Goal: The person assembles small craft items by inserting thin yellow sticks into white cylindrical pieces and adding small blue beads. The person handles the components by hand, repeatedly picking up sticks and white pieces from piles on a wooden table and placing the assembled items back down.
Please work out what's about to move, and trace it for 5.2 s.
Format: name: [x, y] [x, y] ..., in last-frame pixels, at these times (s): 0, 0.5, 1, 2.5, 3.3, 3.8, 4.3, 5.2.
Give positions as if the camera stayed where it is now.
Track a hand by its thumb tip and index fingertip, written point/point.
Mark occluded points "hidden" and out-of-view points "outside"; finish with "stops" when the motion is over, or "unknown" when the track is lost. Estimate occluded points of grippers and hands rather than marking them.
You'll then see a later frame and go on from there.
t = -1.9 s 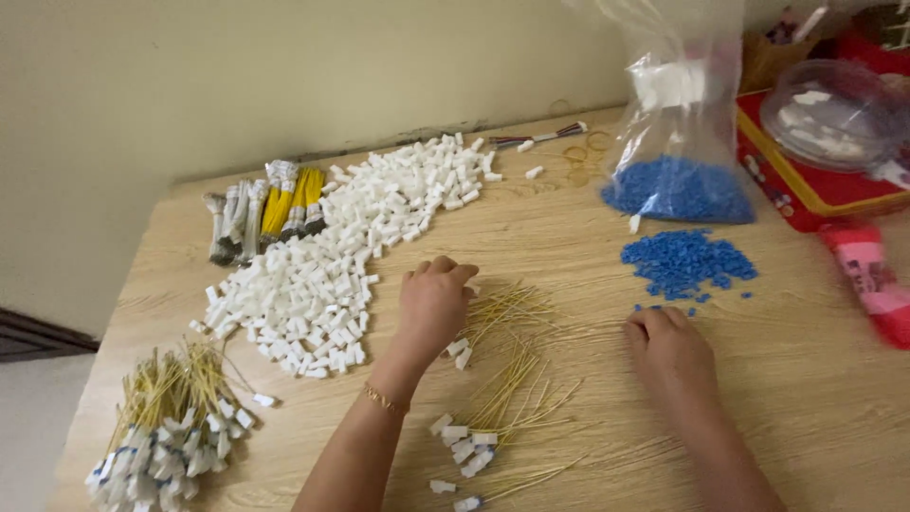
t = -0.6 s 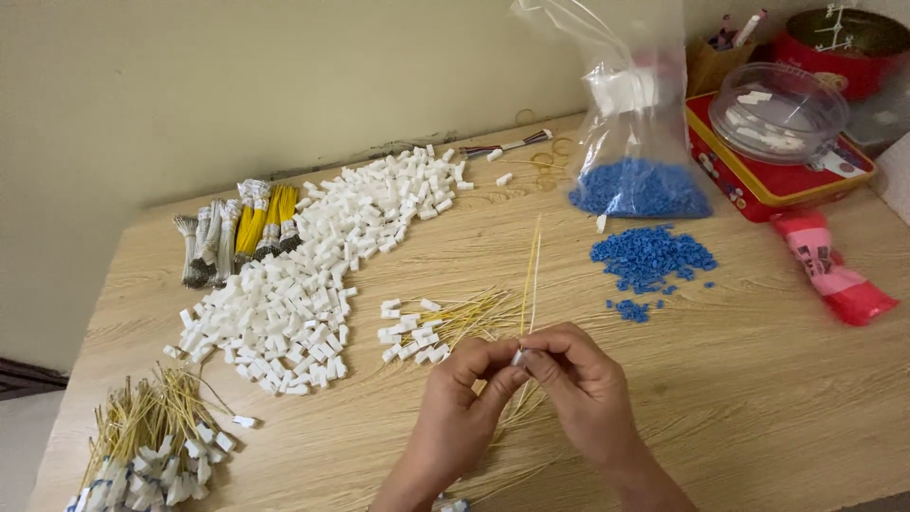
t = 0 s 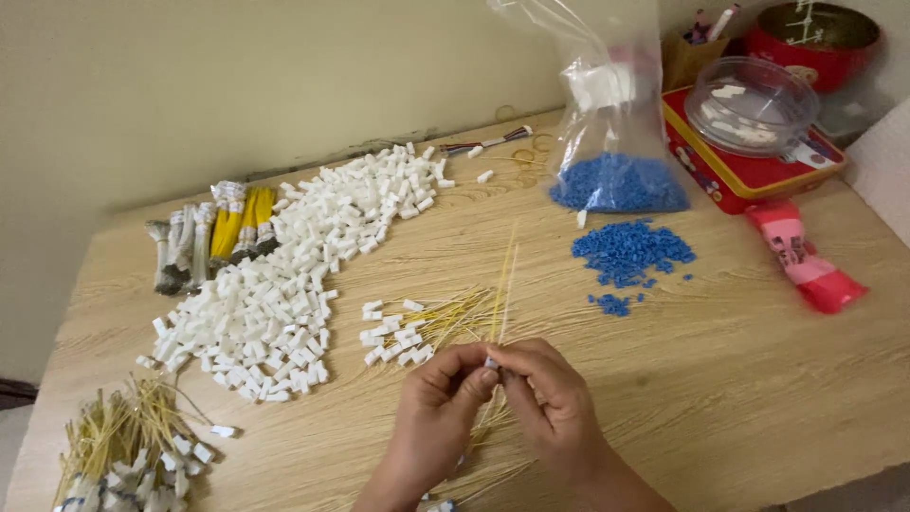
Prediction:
white connector with yellow wires: hidden hidden hidden hidden [479, 375] [481, 381] [473, 375] [437, 421]
left hand: [491, 374]/[499, 356] [479, 373]/[491, 360] [469, 371]/[481, 358] [434, 375]/[415, 372] [489, 389]/[479, 365] [495, 394]/[484, 378] [479, 384]/[478, 373] [432, 396]/[424, 371]
right hand: [507, 374]/[493, 352] [494, 379]/[481, 357] [503, 360]/[490, 341] [545, 350]/[545, 344] [493, 376]/[486, 366] [496, 379]/[484, 369] [490, 381]/[473, 367] [607, 317]/[616, 312]

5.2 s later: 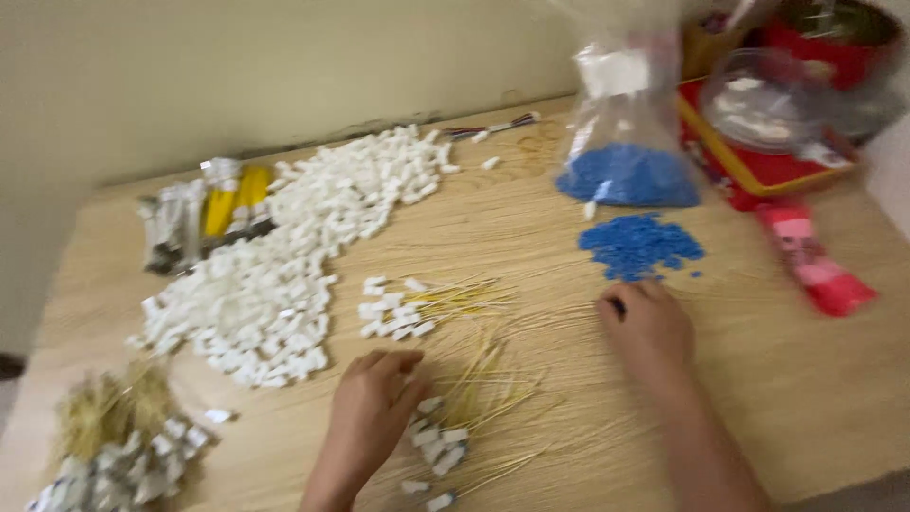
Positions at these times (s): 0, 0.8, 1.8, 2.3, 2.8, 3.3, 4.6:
white connector with yellow wires: hidden [419, 336] [474, 361] [482, 362] [486, 362] [483, 362] hidden
left hand: [425, 383]/[416, 357] [422, 345]/[410, 334] [472, 376]/[485, 352] [483, 378]/[490, 351] [489, 380]/[491, 350] [486, 376]/[493, 353] [402, 359]/[395, 347]
right hand: [601, 304]/[610, 299] [566, 328]/[570, 325] [489, 362]/[481, 352] [498, 362]/[491, 353] [506, 361]/[498, 353] [500, 365]/[491, 353] [600, 285]/[607, 285]

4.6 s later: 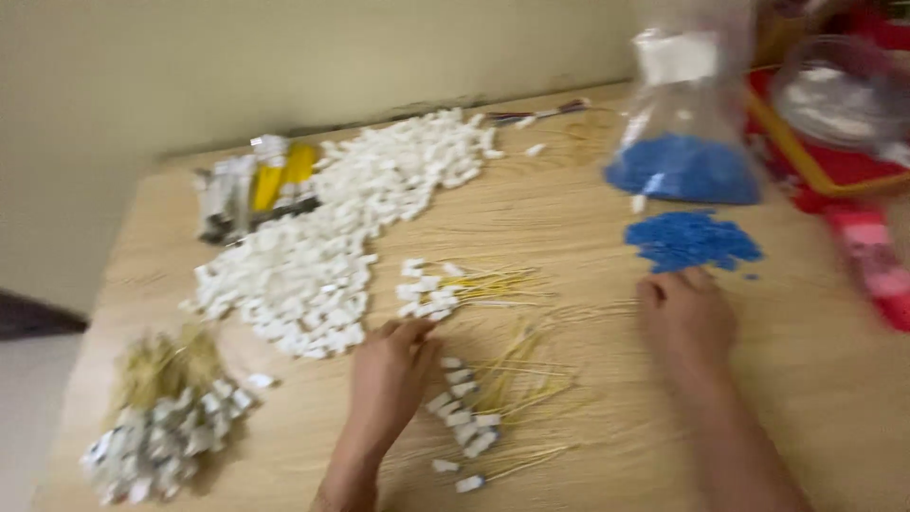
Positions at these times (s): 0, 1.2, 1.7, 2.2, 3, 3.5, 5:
white connector with yellow wires: hidden hidden hidden [507, 368] [450, 458] [457, 376] hidden
left hand: [435, 341]/[428, 329] [438, 309]/[430, 305] [436, 311]/[427, 299] [514, 386]/[515, 372] [460, 464]/[467, 440] [455, 400]/[451, 379] [420, 361]/[409, 352]
right hand: [643, 283]/[651, 284] [573, 343]/[564, 331] [556, 346]/[546, 334] [521, 373]/[512, 363] [464, 480]/[444, 462] [684, 332]/[686, 321] [482, 376]/[476, 365]

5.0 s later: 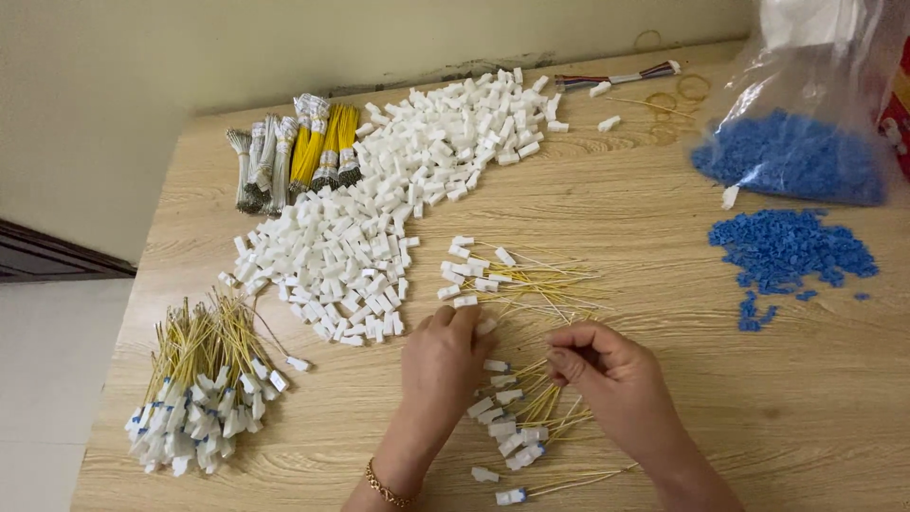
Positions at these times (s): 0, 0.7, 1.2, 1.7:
white connector with yellow wires: [485, 327] [532, 358] [545, 361] [540, 362]
left hand: [489, 335]/[476, 324] [537, 371]/[537, 342] [551, 375]/[553, 349] [543, 376]/[545, 353]
right hand: [557, 358]/[549, 344] [564, 357]/[556, 346] [565, 366]/[554, 349] [576, 373]/[563, 351]

